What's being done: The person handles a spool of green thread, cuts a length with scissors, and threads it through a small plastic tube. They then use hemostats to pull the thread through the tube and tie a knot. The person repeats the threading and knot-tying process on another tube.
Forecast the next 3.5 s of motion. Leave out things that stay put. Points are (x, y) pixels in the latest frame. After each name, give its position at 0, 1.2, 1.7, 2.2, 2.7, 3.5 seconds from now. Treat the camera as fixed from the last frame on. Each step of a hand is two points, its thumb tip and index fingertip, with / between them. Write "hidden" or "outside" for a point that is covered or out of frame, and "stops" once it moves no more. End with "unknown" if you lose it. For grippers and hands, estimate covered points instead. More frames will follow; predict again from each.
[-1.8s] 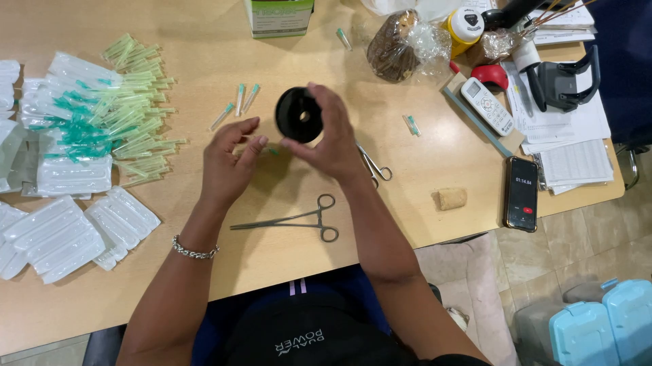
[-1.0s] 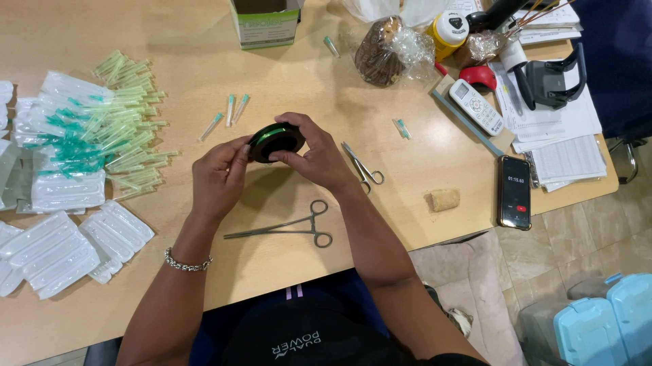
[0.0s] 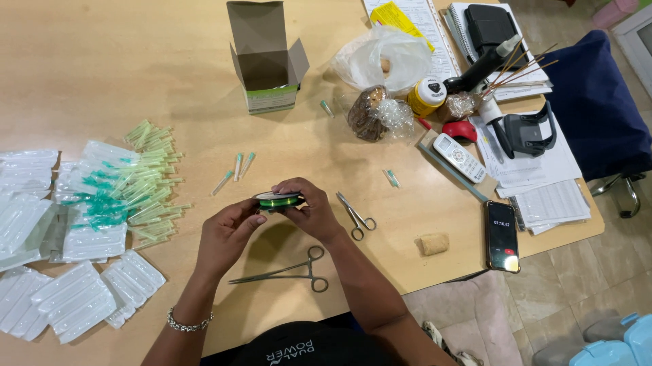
black spool of green thread: (278, 200) (271, 199) (277, 202) (280, 202) (282, 203) (302, 169)
left hand: (263, 218)/(258, 200) (265, 216)/(265, 215) (251, 209)/(252, 205) (251, 211)/(253, 203) (253, 215)/(251, 212) (203, 207)/(221, 219)
right hand: (272, 207)/(283, 193) (281, 203)/(276, 191) (284, 207)/(285, 192) (288, 205)/(289, 195) (292, 205)/(294, 197) (313, 170)/(315, 164)

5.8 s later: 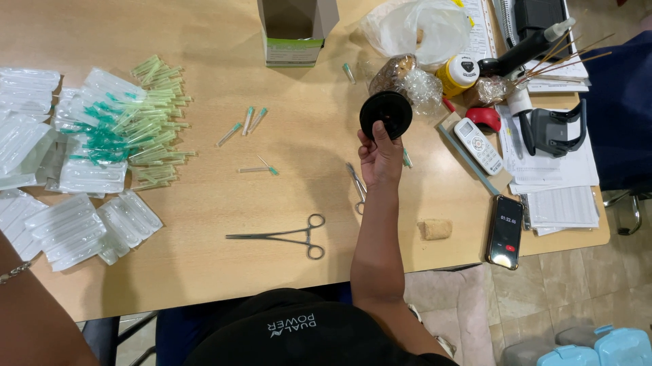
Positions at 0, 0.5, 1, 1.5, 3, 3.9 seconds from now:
black spool of green thread: (385, 116) (371, 117) (337, 124) (362, 120) (350, 128) (350, 128)
small steel scissors: (358, 186) (358, 186) (358, 186) (358, 186) (365, 184) (343, 171)
right hand: (375, 121)/(382, 126) (358, 122)/(369, 127) (325, 131)/(340, 133) (351, 127)/(365, 127) (368, 207)/(372, 198) (335, 179)/(340, 186)

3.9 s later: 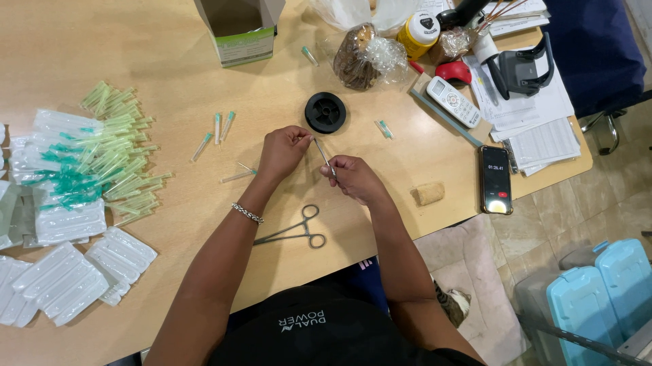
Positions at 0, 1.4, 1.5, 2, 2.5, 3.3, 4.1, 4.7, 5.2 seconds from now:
small steel scissors: (325, 160) (334, 187) stops
needle with teal plastic hub: (251, 170) (251, 170) (251, 170) (228, 163) (200, 154) (205, 159) stops
length of thin green thread: hidden (276, 138) (302, 138) (291, 141) (243, 164) (240, 171) (241, 172) (236, 171) (231, 169)
left hand: (310, 140)/(311, 140) (236, 159)/(233, 158) (244, 169)/(244, 167) (249, 165)/(252, 164) (204, 155)/(194, 147) (208, 160)/(203, 149) stops
right hand: (321, 168)/(327, 174) (328, 110)/(326, 108) (366, 102)/(366, 100) (330, 113)/(330, 112) (249, 164)/(248, 161) (248, 171)/(247, 171) (248, 171)/(247, 171) (244, 172)/(242, 171) (238, 175)/(235, 164)

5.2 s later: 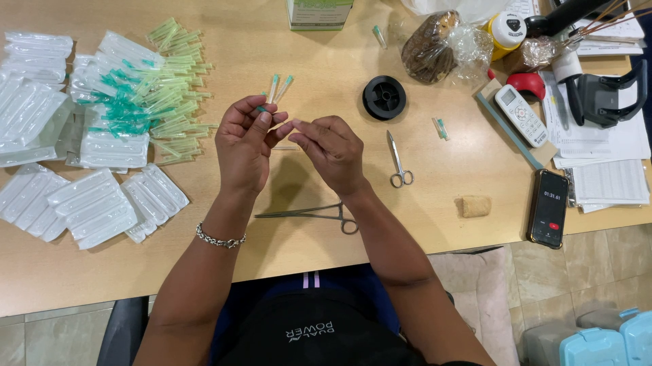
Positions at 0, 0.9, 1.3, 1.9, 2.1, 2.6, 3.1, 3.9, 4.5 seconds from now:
needle with teal plastic hub: (263, 110) (256, 108) (271, 114) (308, 140) (307, 139) (309, 140) (312, 142) stops
length of thin green thread: (289, 124) (292, 140) (294, 138) (327, 117) (342, 108) (313, 130) (335, 112) (315, 126) (318, 128)
left hand: (266, 114)/(263, 101) (259, 111)/(243, 90) (271, 116)/(254, 93) (309, 143)/(309, 129) (307, 142)/(308, 130) (309, 142)/(310, 132) (311, 146)/(313, 135) stops
right hand: (294, 133)/(296, 119) (297, 138)/(310, 114) (297, 138)/(309, 116) (346, 101)/(343, 105) (399, 86)/(397, 88) (313, 126)/(309, 123) (352, 94)/(348, 92) (317, 122)/(318, 118) (319, 121)/(320, 118)

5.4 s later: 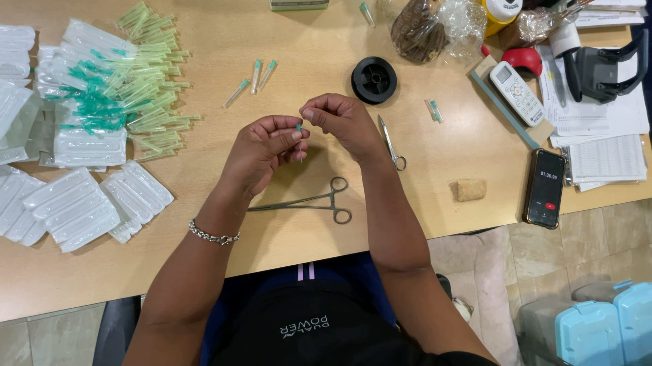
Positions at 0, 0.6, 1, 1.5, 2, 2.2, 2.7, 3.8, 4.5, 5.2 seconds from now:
long steel hemostats: (304, 203) (304, 203) (304, 203) (303, 204) (320, 197) (311, 194) (300, 179) (303, 175) stops
needle with teal plastic hub: (298, 129) (293, 129) (283, 122) (283, 116) (277, 107) (284, 112) (284, 109) (287, 111) (291, 115) (293, 115)
left hand: (301, 135)/(300, 123) (293, 128)/(291, 119) (277, 119)/(272, 112) (273, 117)/(265, 113) (268, 111)/(258, 108) (274, 115)/(264, 111) (276, 114)/(265, 111) (276, 114)/(267, 112) (285, 118)/(275, 117) (287, 120)/(288, 118)
right hand: (303, 112)/(304, 111) (308, 116)/(303, 113) (340, 191)/(343, 148) (343, 225)/(333, 187) (327, 239)/(339, 215) (304, 257)/(314, 229) (295, 235)/(293, 222) (293, 222)/(298, 216) stops

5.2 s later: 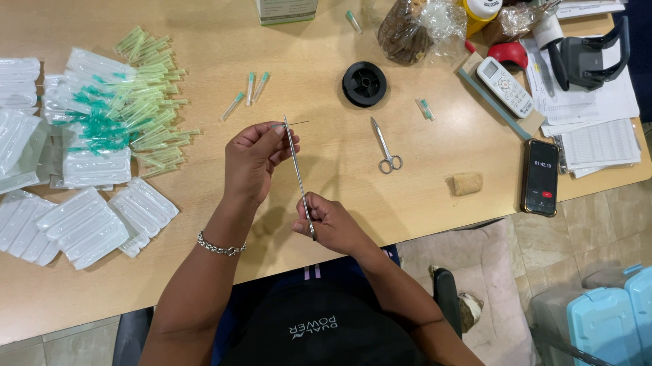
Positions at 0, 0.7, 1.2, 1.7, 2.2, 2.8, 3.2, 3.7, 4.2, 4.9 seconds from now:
long steel hemostats: (298, 178) (299, 179) (301, 179) (299, 182) (300, 180) (306, 182) (307, 179) (300, 203) stops
needle with teal plastic hub: (287, 124) (286, 124) (288, 128) (287, 131) (290, 132) (292, 135) (295, 129) (260, 111) (284, 125) (286, 128)
left hand: (282, 129)/(282, 127) (280, 129)/(281, 127) (280, 130)/(286, 130) (283, 133)/(284, 136) (285, 132)/(283, 134) (288, 134)/(291, 135) (289, 134)/(289, 132) (252, 114)/(258, 114) (275, 128)/(283, 129) (280, 126)/(284, 133)
right hand: (292, 224)/(302, 220) (293, 226)/(304, 222) (301, 228)/(304, 227) (293, 228)/(299, 229) (290, 220)/(309, 221) (300, 234)/(309, 234) (293, 225)/(314, 216) (337, 231)/(334, 200) (309, 186)/(308, 170) (290, 128)/(290, 123)

